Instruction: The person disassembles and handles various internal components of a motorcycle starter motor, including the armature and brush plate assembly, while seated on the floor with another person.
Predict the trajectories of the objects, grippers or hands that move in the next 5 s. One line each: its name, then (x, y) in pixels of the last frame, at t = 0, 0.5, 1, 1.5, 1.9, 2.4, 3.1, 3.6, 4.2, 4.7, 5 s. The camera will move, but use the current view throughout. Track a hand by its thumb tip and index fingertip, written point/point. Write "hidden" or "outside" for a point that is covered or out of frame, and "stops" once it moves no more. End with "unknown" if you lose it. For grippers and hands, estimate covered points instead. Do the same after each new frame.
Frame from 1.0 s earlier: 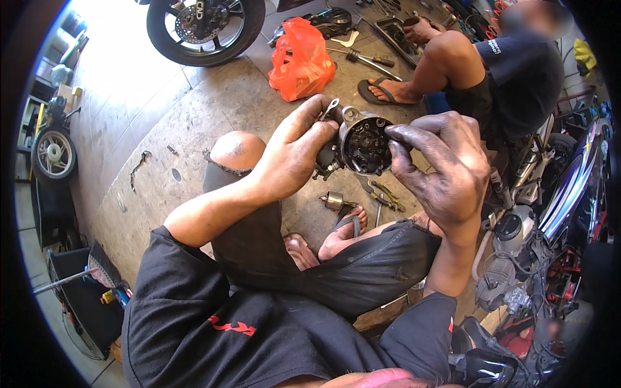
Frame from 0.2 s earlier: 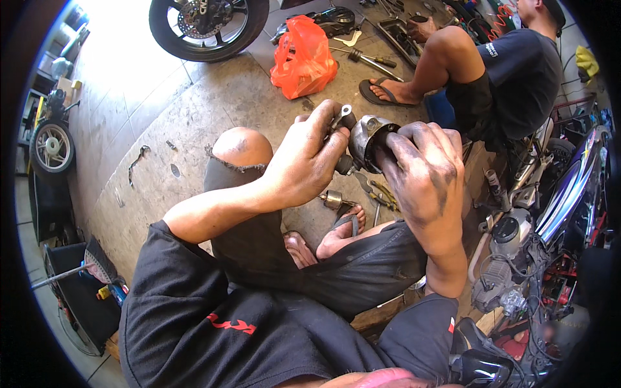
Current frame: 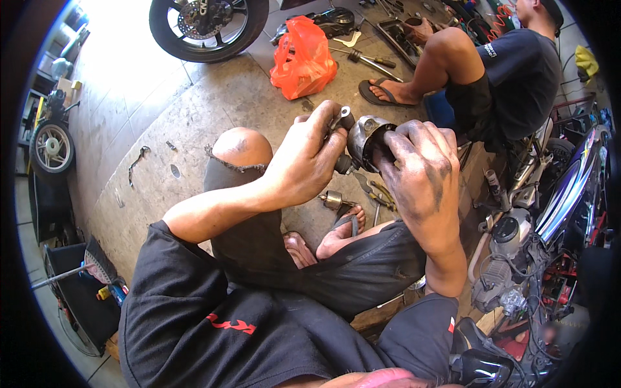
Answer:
round metal starter motor housing: (369, 143) (366, 137) (367, 140) (364, 134) (364, 131) (357, 140) (357, 142) (363, 138) (360, 125) stops
small metal brush spring: hidden hidden hidden (409, 137) (421, 131) (424, 126) (426, 132) (422, 132) (405, 139) (391, 144) (383, 147)
left hand: (342, 131)/(342, 119) (338, 126)/(338, 118) (335, 123)/(339, 117) (328, 119)/(339, 109) (331, 114)/(343, 105) (330, 107)/(346, 102) (330, 114)/(346, 101) (330, 112)/(343, 103) (323, 105)/(333, 100) (318, 105)/(328, 94) (319, 106)/(326, 100)
right hand: (390, 160)/(392, 133) (388, 155)/(390, 126) (387, 155)/(392, 137) (409, 151)/(419, 130) (418, 144)/(428, 129) (425, 139)/(437, 127) (426, 140)/(439, 130) (423, 141)/(438, 129) (398, 154)/(402, 145) (398, 141)/(401, 123) (394, 165)/(399, 139)

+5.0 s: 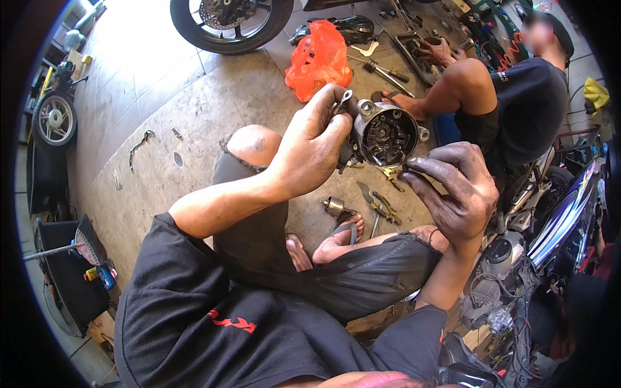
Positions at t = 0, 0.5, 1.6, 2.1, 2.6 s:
right hand: (412, 181)/(421, 159) (409, 174)/(420, 158) (399, 185)/(396, 157) (394, 189)/(393, 157) (400, 178)/(405, 138)

